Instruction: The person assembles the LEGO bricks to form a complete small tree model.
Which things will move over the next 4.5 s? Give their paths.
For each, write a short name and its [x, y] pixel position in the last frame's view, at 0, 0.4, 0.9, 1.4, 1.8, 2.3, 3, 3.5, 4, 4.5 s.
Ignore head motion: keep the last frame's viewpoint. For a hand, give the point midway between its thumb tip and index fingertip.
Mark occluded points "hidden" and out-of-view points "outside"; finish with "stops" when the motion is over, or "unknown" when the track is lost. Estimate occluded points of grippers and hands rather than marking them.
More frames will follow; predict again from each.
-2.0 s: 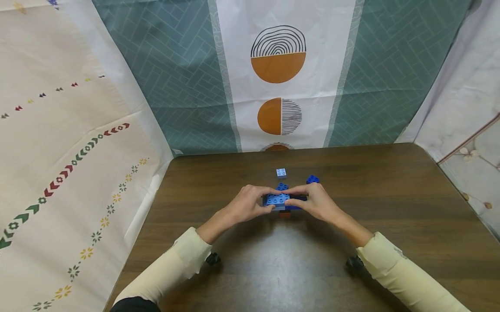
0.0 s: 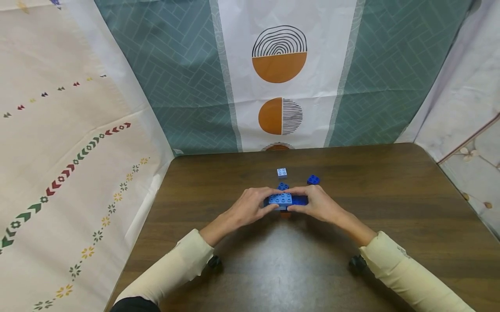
right hand: [284, 200] [283, 199] [283, 200] [283, 199] [283, 199] [283, 199] [306, 166] [312, 173] [310, 178] [311, 178]

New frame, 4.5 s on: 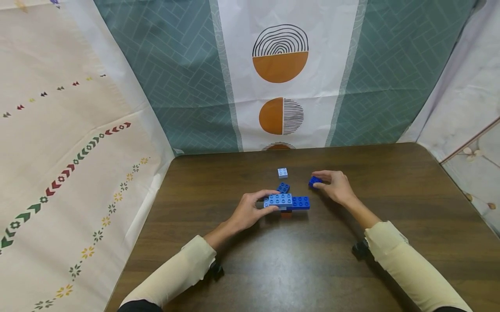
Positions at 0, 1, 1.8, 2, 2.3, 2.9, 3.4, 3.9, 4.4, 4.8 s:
dark blue square LEGO brick: [316, 183] [299, 196] stops
left hand: [277, 201] [277, 201] [276, 201] [276, 201] [277, 201] [277, 200] [268, 186] [275, 190] stops
right hand: [312, 179] [296, 194] [293, 199] stops

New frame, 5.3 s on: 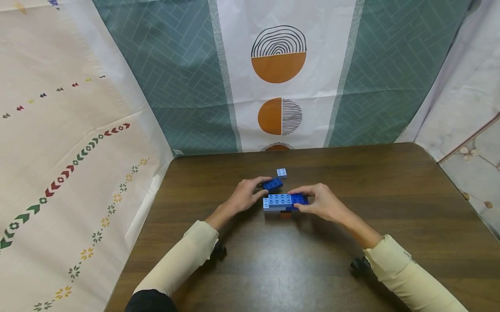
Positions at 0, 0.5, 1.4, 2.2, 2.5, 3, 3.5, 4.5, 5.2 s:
medium blue long LEGO brick: [273, 185] [275, 182] [284, 195] stops
left hand: [268, 185] [267, 183] [278, 196] stops
right hand: [290, 201] [290, 201] [291, 200] [291, 200] [289, 196] [287, 195] [287, 196] [287, 197] [287, 191]

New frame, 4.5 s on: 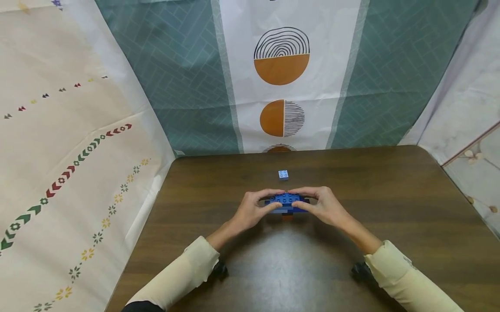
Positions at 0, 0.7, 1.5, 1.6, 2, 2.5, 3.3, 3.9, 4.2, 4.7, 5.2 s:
pale blue square LEGO brick: [284, 175] [284, 175] [284, 175] [284, 175] [283, 175] [285, 176] [290, 182] [289, 195] stops
right hand: [289, 200] [289, 193] [283, 168] [282, 169] [282, 172] [284, 172] [289, 181] [287, 194] stops

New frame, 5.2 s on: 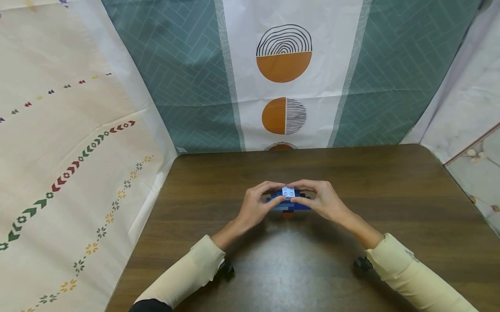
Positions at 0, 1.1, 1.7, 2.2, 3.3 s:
light blue long LEGO brick: [282, 205] [282, 205] [282, 203] [281, 197] [282, 183]
dark blue square LEGO brick: [299, 205] [299, 205] [303, 202] [299, 195] [297, 183]
medium blue long LEGO brick: [287, 200] [287, 200] [288, 200] [287, 192] [286, 177]
pale blue square LEGO brick: [288, 192] [288, 192] [288, 192] [286, 183] [286, 173]
LEGO tree base with brown trunk: [287, 211] [287, 211] [289, 210] [288, 206] [288, 195]
left hand: [283, 193] [268, 203] [267, 203] [266, 198] [268, 188]
right hand: [287, 195] [304, 202] [304, 203] [303, 196] [303, 188]

